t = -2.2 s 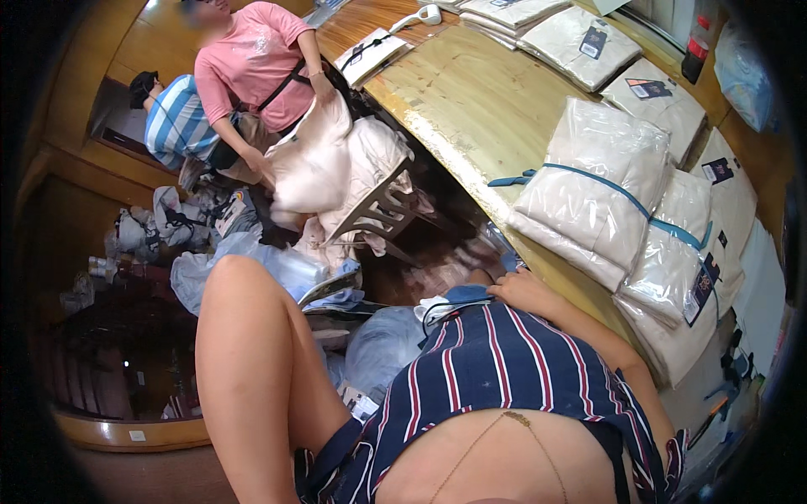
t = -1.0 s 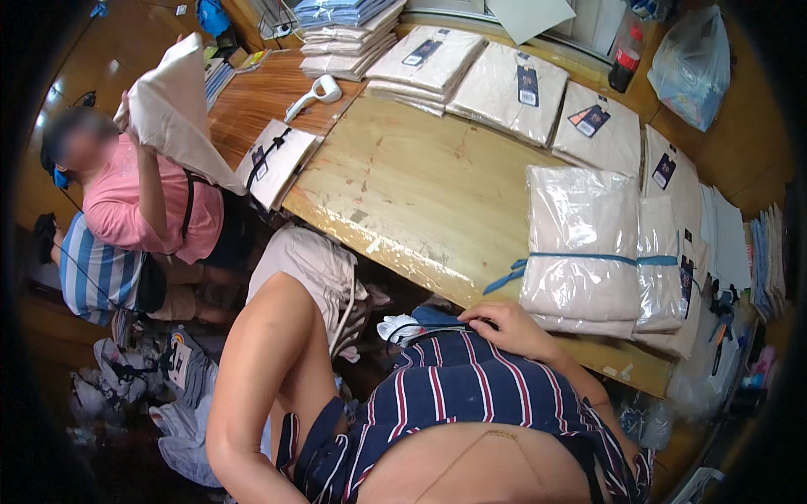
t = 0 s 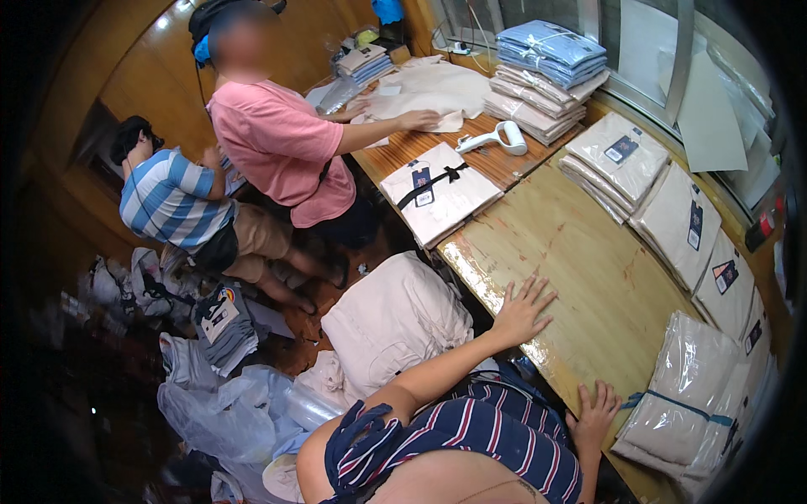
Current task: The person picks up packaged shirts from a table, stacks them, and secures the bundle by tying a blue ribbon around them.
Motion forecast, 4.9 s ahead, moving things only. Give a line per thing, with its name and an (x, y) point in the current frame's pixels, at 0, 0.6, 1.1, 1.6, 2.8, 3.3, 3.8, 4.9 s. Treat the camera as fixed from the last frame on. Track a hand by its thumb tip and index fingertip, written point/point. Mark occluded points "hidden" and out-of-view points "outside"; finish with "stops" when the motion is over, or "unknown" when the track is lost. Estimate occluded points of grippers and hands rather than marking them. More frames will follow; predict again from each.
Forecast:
stack of packaged cream shirts: (681, 397) (681, 397) (681, 397) (681, 397) (681, 397) (681, 397) (668, 385) (674, 384)
blue ribbon: (675, 403) (675, 403) (675, 403) (675, 403) (675, 403) (675, 403) (668, 392) (682, 386)
left hand: (549, 317)/(553, 290) (548, 313)/(551, 289) (450, 203)/(456, 197) outside unknown
right hand: (570, 417)/(583, 389) (569, 416)/(583, 387) (569, 415)/(584, 387) (569, 416)/(583, 387) (561, 411)/(577, 381) (616, 425)/(627, 414) (706, 412)/(713, 407) (705, 426)/(721, 394)

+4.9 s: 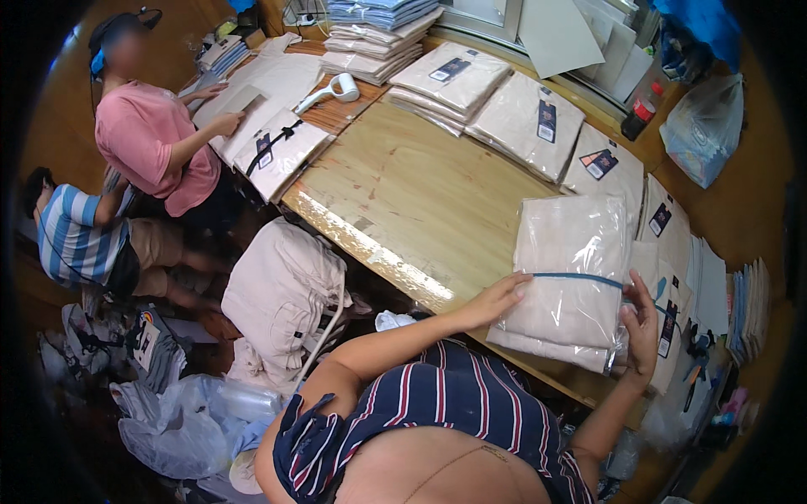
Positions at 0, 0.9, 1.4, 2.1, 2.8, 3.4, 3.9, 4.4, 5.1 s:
stack of packaged cream shirts: (567, 277) (439, 220) (440, 221) (440, 221) (440, 221) (451, 229) (436, 232) (446, 234) (449, 233)
blue ribbon: (574, 276) (444, 226) (487, 254) (483, 256) (323, 181) stops
left hand: (520, 295)/(528, 280) (393, 216)/(394, 192) (482, 247)/(489, 240) (412, 186)/(419, 182) (337, 206)/(296, 134) (406, 222)/(406, 213) (380, 202)/(379, 207) (431, 241)/(423, 203) (399, 227)/(390, 206)
right hand: (619, 312)/(629, 276) (520, 281)/(521, 269) (497, 266)/(497, 266) (564, 296)/(562, 297) (537, 249)/(553, 136) (515, 239)/(528, 227) (625, 234)/(636, 220) (500, 259)/(506, 246) (478, 260)/(485, 249)

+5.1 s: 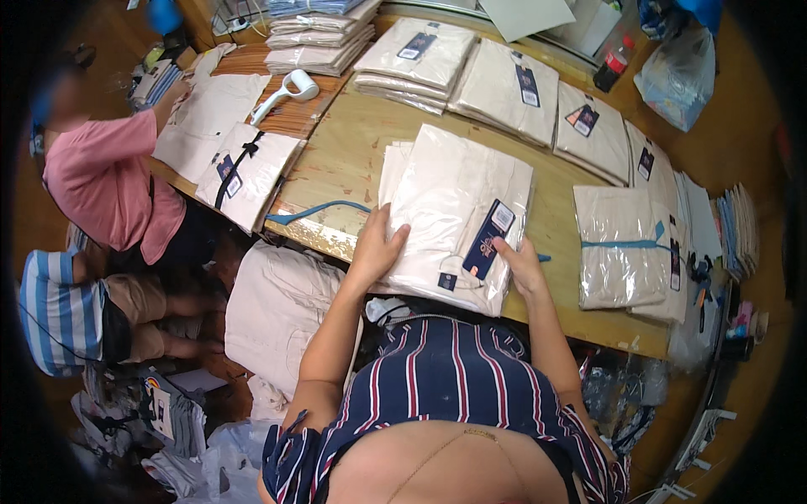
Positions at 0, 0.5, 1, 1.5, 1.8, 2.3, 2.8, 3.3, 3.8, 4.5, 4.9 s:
stack of packaged cream shirts: (456, 217) (529, 206) (533, 200) (490, 187) (436, 218) (443, 219) (434, 234) (431, 242) (428, 225) (441, 224) (441, 224)
blue ribbon: (322, 207) (322, 207) (322, 207) (322, 207) (322, 207) (322, 207) (322, 207) (322, 207) (322, 207) (558, 207) (361, 159)
left hand: (407, 225)/(388, 203) (458, 268)/(450, 194) (462, 232)/(453, 190) (421, 203)/(404, 174) (382, 224)/(373, 207) (379, 198)/(370, 182) (443, 133)/(413, 149) (427, 139)/(401, 150) (358, 195)/(358, 190) (355, 207)/(356, 206) (308, 132)/(303, 131)
right hand: (495, 239)/(496, 225) (554, 271)/(575, 238) (549, 255)/(563, 229) (535, 234)/(549, 196) (474, 231)/(485, 213) (499, 203)/(516, 186) (433, 136)/(428, 134) (430, 146)/(447, 153) (487, 215)/(495, 200) (573, 199)/(572, 198) (527, 217)/(528, 217)

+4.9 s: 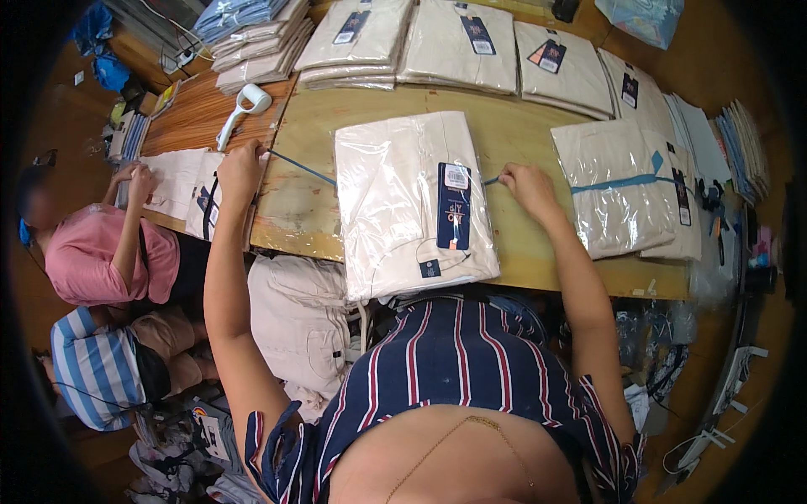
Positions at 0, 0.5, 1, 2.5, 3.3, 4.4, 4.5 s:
stack of packaged cream shirts: (414, 204) (414, 204) (414, 204) (408, 206) (436, 200) (444, 188) (444, 188)
blue ribbon: (303, 168) (296, 189) (304, 162) (502, 194) (502, 194) (511, 199) (510, 205)
packaged cream shirt with navy and orange tags: (561, 68) (561, 68) (561, 68) (542, 54) (430, 191) (444, 181) (444, 181)
left hand: (262, 150)/(258, 150) (257, 187)/(257, 201) (279, 136)/(276, 106) (363, 219)/(339, 193) (335, 218)/(347, 202) (328, 244)/(348, 248) (362, 241)/(390, 251)
right hand: (506, 175)/(508, 174) (514, 183)/(514, 182) (478, 178)/(473, 189) (581, 49)/(580, 52) (491, 217)/(492, 204) (526, 199)/(521, 196) (525, 202)/(520, 199)

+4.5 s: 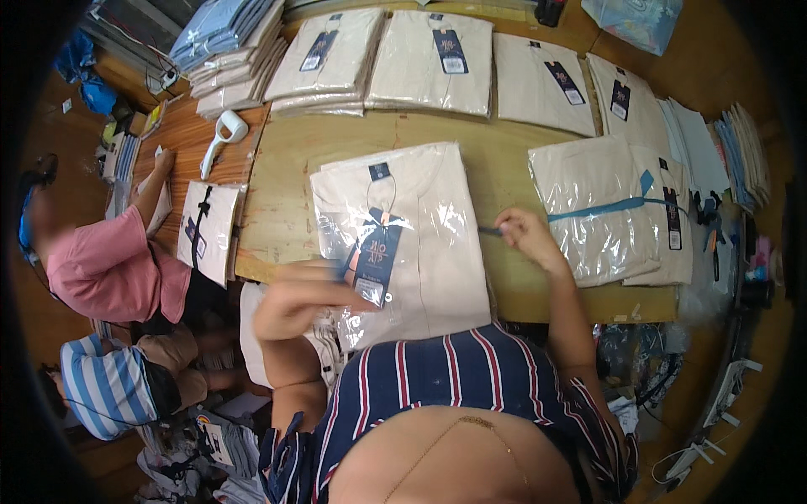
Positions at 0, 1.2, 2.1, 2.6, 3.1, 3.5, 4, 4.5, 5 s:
stack of packaged cream shirts: (403, 246) (403, 246) (403, 246) (403, 246) (403, 246) (403, 246) (402, 221) (383, 221) (347, 224)
blue ribbon: (489, 231) (458, 244) (467, 264) (464, 253) (460, 245) (449, 239) (369, 202) (331, 210) (303, 222)
left hand: (322, 296)/(347, 307) (458, 240)/(472, 236) (454, 250)/(456, 244) (454, 238)/(461, 229) (454, 224)/(463, 215) (445, 230)/(449, 230) (273, 204)/(299, 208) (213, 250)/(249, 241) (293, 228)/(296, 230)
right hand: (502, 230)/(498, 227) (497, 239)/(492, 236) (481, 224)/(475, 216) (474, 234)/(466, 207) (467, 222)/(463, 218) (476, 216)/(477, 219) (408, 123)/(404, 162) (367, 207)/(382, 197) (317, 227)/(319, 222)

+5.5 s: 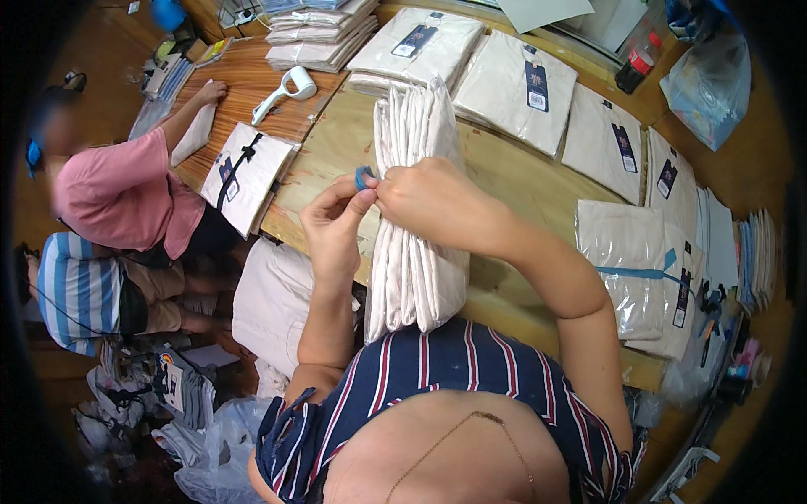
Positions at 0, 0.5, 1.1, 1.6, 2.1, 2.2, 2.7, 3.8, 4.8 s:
stack of packaged cream shirts: (416, 214) (420, 208) (414, 205) (417, 215) (426, 209) (428, 210) (425, 212) (429, 219) (435, 214)
blue ribbon: (364, 178) (422, 194) (418, 199) (334, 180) (418, 184) (427, 185) (408, 182) (407, 181) (384, 262)
left hand: (369, 188)/(370, 183) (372, 186)/(383, 188) (371, 179)/(374, 184) (400, 186)/(391, 167) (418, 184)/(405, 182) (421, 182)/(409, 179) (412, 178)/(404, 173) (432, 220)/(421, 212) (431, 222)/(419, 219)
right hand: (395, 207)/(402, 204) (482, 145)/(466, 161) (489, 166)/(482, 182) (340, 198)/(323, 176) (456, 198)/(447, 192) (468, 213)/(464, 210) (442, 186)/(458, 178) (460, 209)/(461, 214) (461, 189)/(440, 175)

